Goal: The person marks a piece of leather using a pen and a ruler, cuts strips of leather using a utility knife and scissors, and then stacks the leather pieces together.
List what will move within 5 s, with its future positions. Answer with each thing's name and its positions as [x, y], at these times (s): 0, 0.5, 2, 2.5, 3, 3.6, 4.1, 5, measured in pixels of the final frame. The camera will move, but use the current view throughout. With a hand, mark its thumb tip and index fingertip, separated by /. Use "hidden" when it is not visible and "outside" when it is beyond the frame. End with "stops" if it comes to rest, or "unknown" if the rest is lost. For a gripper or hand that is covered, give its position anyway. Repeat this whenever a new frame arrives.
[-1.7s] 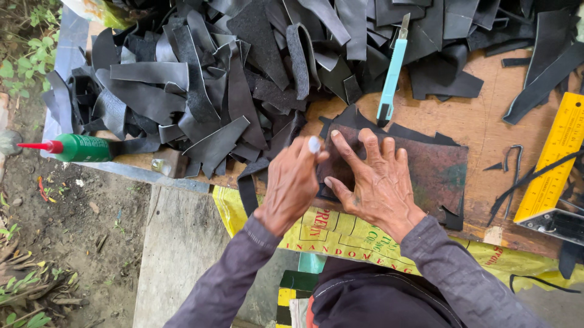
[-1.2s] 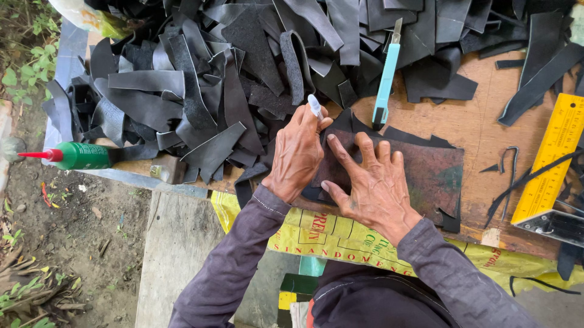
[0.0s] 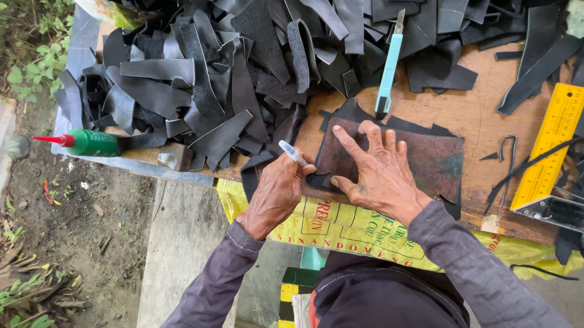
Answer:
white pen: [294, 154] [318, 154] [302, 159] [306, 156] [322, 161] [334, 161] [305, 158] [329, 156]
left hand: [306, 168]/[308, 160] [318, 170]/[322, 160] [304, 176]/[315, 166] [306, 176]/[318, 166] [314, 178]/[326, 170] [344, 177]/[345, 169] [303, 177]/[316, 167] [337, 175]/[343, 169]
right hand: [338, 185]/[338, 129] [338, 186]/[338, 130] [339, 185]/[341, 131] [340, 183]/[343, 141] [353, 185]/[340, 142] [350, 185]/[341, 141] [353, 183]/[347, 147] [360, 180]/[346, 148]

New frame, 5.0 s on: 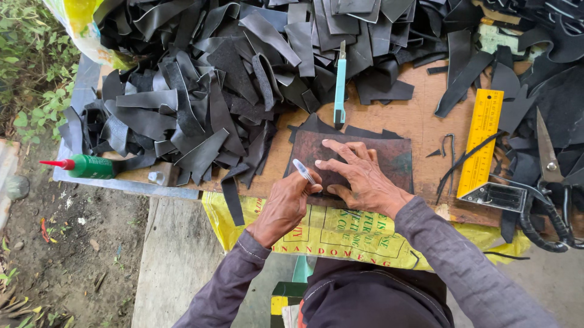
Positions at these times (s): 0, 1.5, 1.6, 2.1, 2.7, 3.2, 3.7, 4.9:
white pen: [304, 172] [308, 171] [310, 172] [315, 172] [311, 168] [326, 176] stops
left hand: [312, 189]/[317, 183] [316, 187]/[318, 181] [318, 188]/[319, 180] [319, 188]/[324, 180] [324, 185]/[324, 179] [333, 189]/[333, 183] [336, 189]/[336, 183] [337, 192]/[341, 187]
right hand: [335, 194]/[320, 167] [344, 198]/[327, 170] [343, 197]/[326, 168] [344, 196]/[327, 168] [350, 197]/[334, 170] [354, 197]/[337, 172] [348, 197]/[344, 174] [380, 204]/[349, 191]

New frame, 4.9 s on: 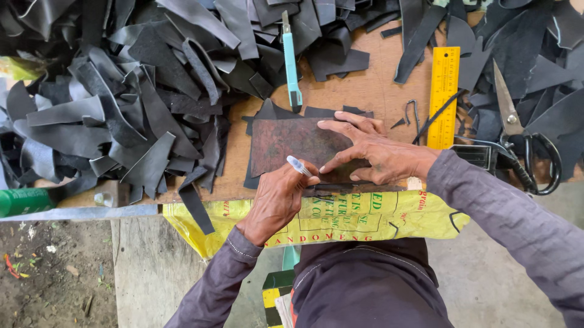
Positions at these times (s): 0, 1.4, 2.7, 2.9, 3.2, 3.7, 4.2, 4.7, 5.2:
white pen: [299, 167] [291, 173] [326, 183] [329, 186] [329, 188] [330, 187] [342, 191] [342, 188] [293, 168]
left hand: [310, 180]/[313, 174] [305, 184]/[308, 178] [335, 186]/[341, 183] [339, 190]/[343, 184] [340, 191]/[344, 185] [344, 190]/[346, 183] [348, 193]/[355, 185] [349, 191]/[355, 185] [319, 178]/[322, 172]
right hand: [358, 182]/[324, 174] [355, 182]/[332, 176] [362, 186]/[338, 178] [361, 185]/[338, 177] [362, 186]/[339, 178] [361, 187]/[340, 178] [362, 188]/[337, 176] [363, 188]/[341, 177] [362, 183]/[342, 179]

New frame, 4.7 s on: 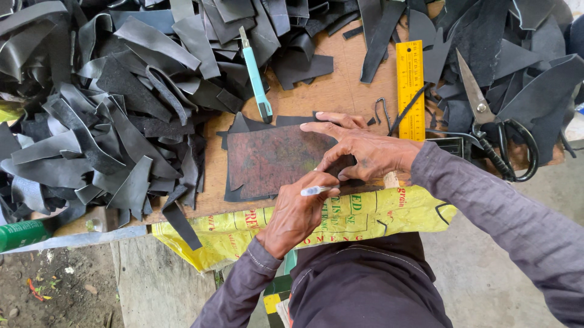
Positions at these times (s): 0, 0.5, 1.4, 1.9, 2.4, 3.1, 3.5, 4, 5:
white pen: [318, 190] [268, 175] [209, 170] stops
brown rectangular template: [292, 159] [292, 159] [282, 159] [283, 157] [392, 66] [461, 88] [454, 89] outside outside
light blue utility knife: [255, 77] [255, 77] [255, 77] [255, 77] [255, 77] [261, 45] [175, 5] stops
narrow black leather strip: hidden hidden hidden hidden [222, 171] [222, 171] [222, 171] [222, 171] [247, 148]
left hand: [329, 191]/[333, 185] [297, 182]/[300, 175] [219, 182]/[207, 196] [218, 183]/[208, 195] [203, 174]/[199, 181] [273, 64]/[261, 80] outside/[167, 26] [189, 146]/[174, 139] [255, 138]/[234, 111]
right hand: [347, 186]/[323, 177] [345, 181]/[325, 179] [302, 166]/[280, 123] [302, 166]/[274, 121] [423, 57]/[435, 15] [485, 71]/[504, 39] [488, 71]/[493, 45] outside [540, 174]/[552, 161]

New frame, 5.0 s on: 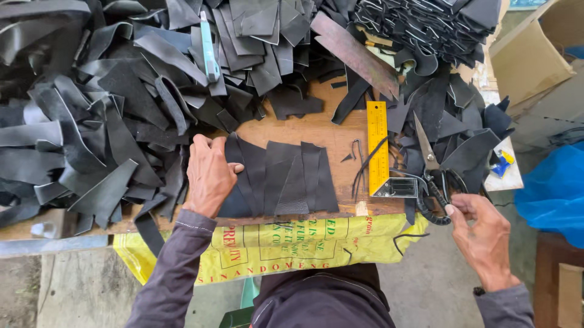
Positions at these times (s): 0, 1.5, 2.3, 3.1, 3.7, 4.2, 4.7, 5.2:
black-handled scissors: [433, 169] [331, 257] [342, 272] [363, 255] [362, 257] stops
narrow black leather strip: [239, 169] [298, 209] [324, 227] [225, 216] [216, 191] stops
tapered black leather strip: [256, 173] [256, 173] [256, 173] [256, 173] [256, 173] [256, 173] [246, 163] [279, 190]
left hand: [241, 165]/[227, 139] [307, 199]/[305, 186] [336, 221]/[334, 210] [255, 164]/[234, 138] [229, 164]/[215, 152] [252, 164]/[229, 133] [252, 165]/[238, 140] [281, 173]/[279, 160]
right hand: [454, 210]/[460, 201] [320, 275]/[329, 274] [344, 293]/[344, 291] [355, 272]/[362, 280] [355, 272]/[365, 279] [354, 272]/[364, 279] [354, 270]/[363, 277] [343, 275]/[359, 277]

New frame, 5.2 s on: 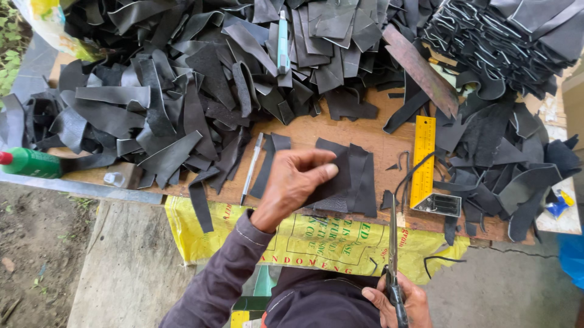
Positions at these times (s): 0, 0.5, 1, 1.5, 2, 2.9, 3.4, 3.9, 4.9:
black-handled scissors: [392, 269] [390, 268] [396, 274] [401, 279] [451, 205] [399, 147] stops
narrow black leather strip: [278, 148] [278, 148] [278, 148] [278, 148] [278, 148] [278, 148] [270, 149] [279, 162] [275, 176]
tapered black leather strip: [330, 182] [376, 217] [382, 224] [390, 227] [300, 157] [300, 157] [300, 166] [298, 169] [289, 172]
left hand: [333, 168]/[332, 157] [378, 208]/[368, 202] [387, 214]/[377, 212] [396, 218]/[386, 215] [286, 136]/[276, 127] [285, 162]/[274, 163] [279, 160]/[274, 168] [281, 160]/[275, 169] [275, 179]/[257, 179]
right hand: [365, 285]/[380, 292] [364, 290]/[371, 286] [374, 289]/[380, 295] [373, 291]/[373, 300] [428, 226]/[470, 215] [375, 176]/[379, 170] [302, 169]/[306, 141] [308, 170]/[307, 147] [296, 195]/[289, 165]

